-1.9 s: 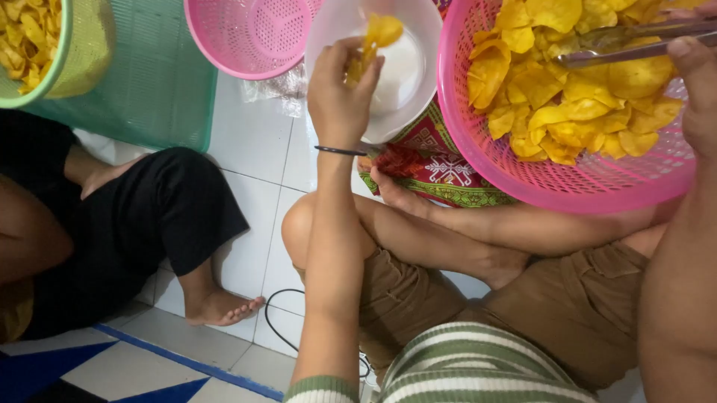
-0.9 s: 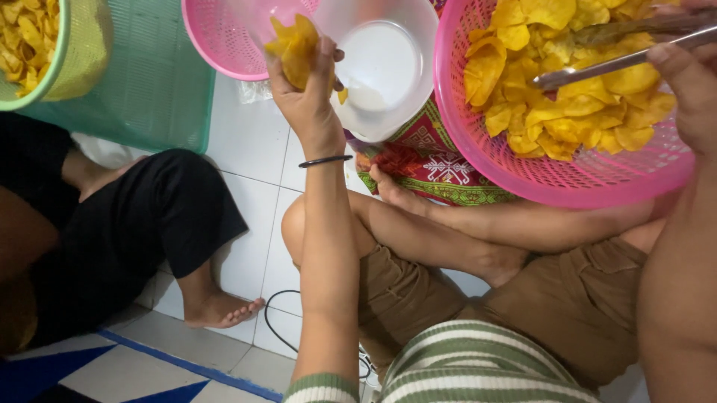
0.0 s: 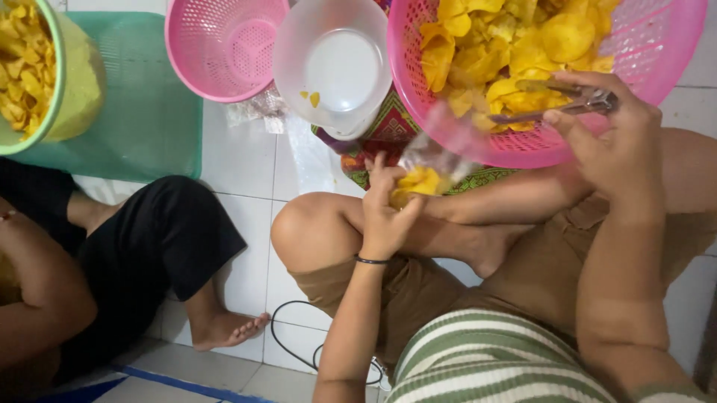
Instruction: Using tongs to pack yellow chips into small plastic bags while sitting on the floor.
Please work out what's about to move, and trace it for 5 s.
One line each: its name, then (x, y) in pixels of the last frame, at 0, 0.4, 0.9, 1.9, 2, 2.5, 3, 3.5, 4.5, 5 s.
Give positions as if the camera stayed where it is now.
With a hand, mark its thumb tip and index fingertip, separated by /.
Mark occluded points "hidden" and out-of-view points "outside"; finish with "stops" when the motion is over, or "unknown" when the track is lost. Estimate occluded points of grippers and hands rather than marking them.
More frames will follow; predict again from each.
metal tongs: (560, 103) (556, 111) (629, 87) (582, 111) (612, 108) (607, 131) (617, 103) (535, 108) (631, 87) (613, 104)
clear plastic bag with yellow chips: (431, 166) (440, 158) (435, 157) (435, 155) (435, 156) (432, 161) (417, 154) (425, 151) (435, 158) (436, 152)
right hand: (550, 118)/(565, 76) (546, 129)/(562, 96) (621, 103)/(673, 66) (575, 118)/(594, 104) (613, 113)/(641, 98) (687, 159)/(685, 122) (651, 118)/(669, 91) (530, 122)/(543, 89) outside/(697, 119) (684, 158)/(664, 85)

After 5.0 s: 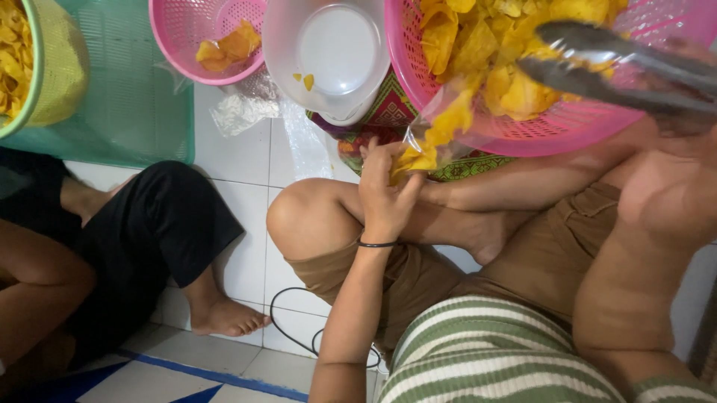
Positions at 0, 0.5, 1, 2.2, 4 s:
metal tongs: (627, 76) (543, 113) (525, 90) stops
clear plastic bag with yellow chips: (437, 132) (424, 133) (483, 152) (571, 158) (516, 131)
left hand: (418, 173)/(407, 148) (425, 170)/(402, 146) (447, 187)/(426, 148) (392, 164)/(374, 149) (442, 189)/(448, 189)
right hand: (704, 132)/(685, 53) (548, 115)/(604, 57) (541, 149)/(551, 139) (700, 170)/(687, 162) (641, 132)/(630, 132)

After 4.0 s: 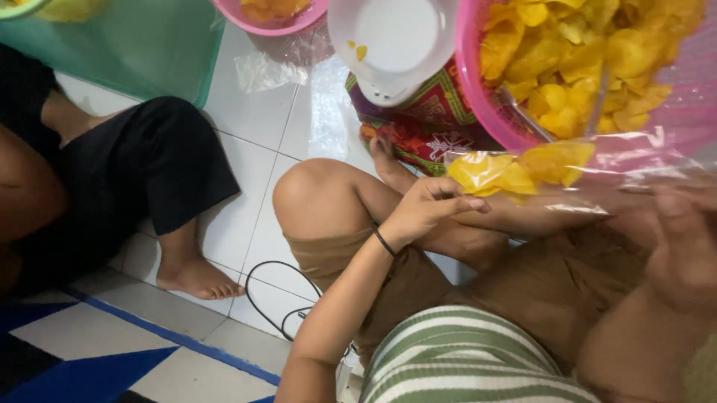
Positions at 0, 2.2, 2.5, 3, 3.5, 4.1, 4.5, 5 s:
clear plastic bag with yellow chips: (555, 170) (430, 81) stops
empty clear plastic bag: hidden hidden hidden (714, 90) outside (547, 218) (518, 225) (550, 228)
left hand: (473, 208)/(477, 209) (325, 189)/(330, 176) (308, 206)/(297, 188) (270, 214)/(292, 204) (383, 187)/(371, 174) (463, 203)/(468, 189) (438, 208)/(438, 184) (435, 221)/(450, 209)
right hand: (670, 200)/(660, 198) outside (701, 116)/outside (666, 133)/(665, 105) outside (629, 233)/(596, 216) (595, 217)/(596, 201) (693, 212)/(701, 176)

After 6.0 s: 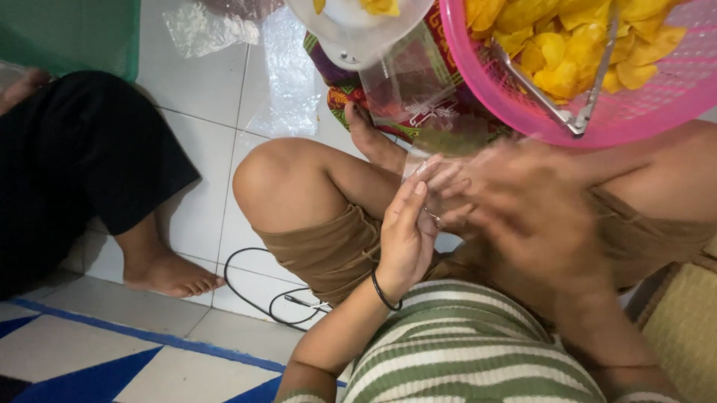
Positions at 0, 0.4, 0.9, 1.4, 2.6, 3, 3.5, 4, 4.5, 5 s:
metal tongs: (566, 87) (576, 87) (573, 179) (518, 217) (427, 317) (505, 230) (507, 218) (527, 201) (574, 182) (577, 198)
empty clear plastic bag: (448, 179) (439, 172) (433, 169) (432, 167) (426, 166) (419, 165) (415, 152) (435, 167) (515, 208) (555, 222)
left hand: (422, 188)/(440, 158) (432, 201)/(432, 155) (429, 200)/(429, 146) (435, 209)/(427, 149) (432, 196)/(430, 158) (423, 200)/(431, 161) (428, 211)/(435, 167) (441, 204)/(441, 190) (507, 227)/(514, 211) (570, 253)/(571, 238)
right hand: (475, 207)/(475, 189) (559, 118)/(586, 87) (634, 192)/(673, 158) (512, 237)/(556, 141) (453, 344)/(427, 322) (498, 254)/(477, 220) (493, 243)/(473, 225) (505, 224)/(487, 209) (539, 212)/(529, 175) (572, 219)/(567, 207)

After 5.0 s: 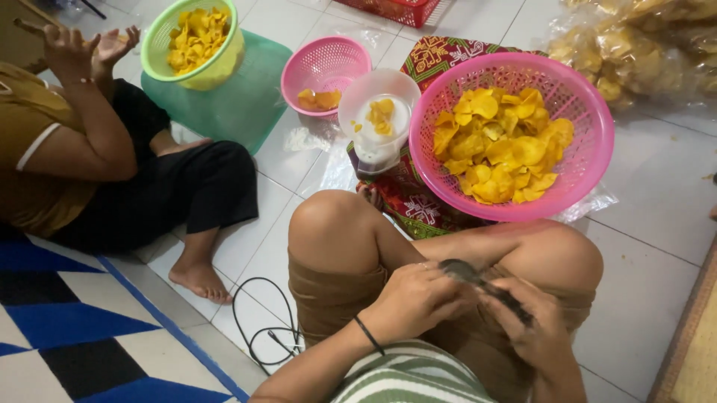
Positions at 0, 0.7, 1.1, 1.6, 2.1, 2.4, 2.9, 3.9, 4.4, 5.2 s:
metal tongs: (493, 291) (500, 318) (518, 295) (489, 272) (475, 270) (481, 269) (491, 264) (501, 269) (478, 265) (457, 268)
empty clear plastic bag: (454, 274) (440, 254) (393, 203) (382, 176) (381, 181) (384, 176) (416, 177) (414, 197) (419, 197) (383, 193)
left hand: (461, 302)/(463, 291) (423, 254)/(446, 249) (387, 218)/(402, 204) (395, 211)/(393, 172) (397, 223)/(401, 180) (402, 223)/(409, 187) (412, 237)/(422, 206) (425, 254)/(432, 237) (429, 234)/(431, 196) (391, 182)/(400, 167)
right hand: (488, 306)/(484, 295) (468, 288)/(464, 274) (473, 275)/(479, 250) (463, 272)/(466, 249) (457, 284)/(455, 263) (462, 285)/(461, 262) (467, 277)/(468, 255) (475, 271)/(484, 245) (457, 266)/(465, 245) (469, 296)/(464, 276)

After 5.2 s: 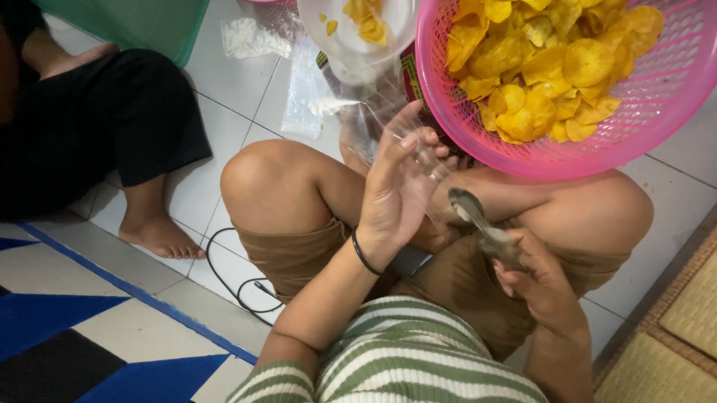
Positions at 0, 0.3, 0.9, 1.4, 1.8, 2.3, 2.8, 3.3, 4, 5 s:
metal tongs: (487, 229) (489, 223) (484, 223) (480, 219) (471, 207) (469, 210) (479, 250) (474, 246) (590, 125) (622, 148)
empty clear plastic bag: (394, 151) (421, 161) (433, 167) (446, 180) (459, 185) (463, 195) (461, 245) (453, 238) (447, 176) (440, 176)
left hand: (410, 139)/(416, 103) (476, 192)/(470, 140) (448, 195)/(457, 147) (458, 182)/(449, 150) (487, 203)/(475, 171) (481, 192)/(474, 179) (456, 272)/(478, 213) (453, 253)/(456, 217) (430, 202)/(430, 185) (427, 192)/(416, 168)
right hand: (506, 268)/(494, 237) (495, 251)/(502, 240) (478, 245)/(497, 218) (473, 235)/(499, 199) (470, 233)/(490, 211) (469, 235)/(487, 206) (487, 269)/(484, 235) (458, 265)/(453, 223) (580, 138)/(613, 107) (693, 159)/(664, 145)

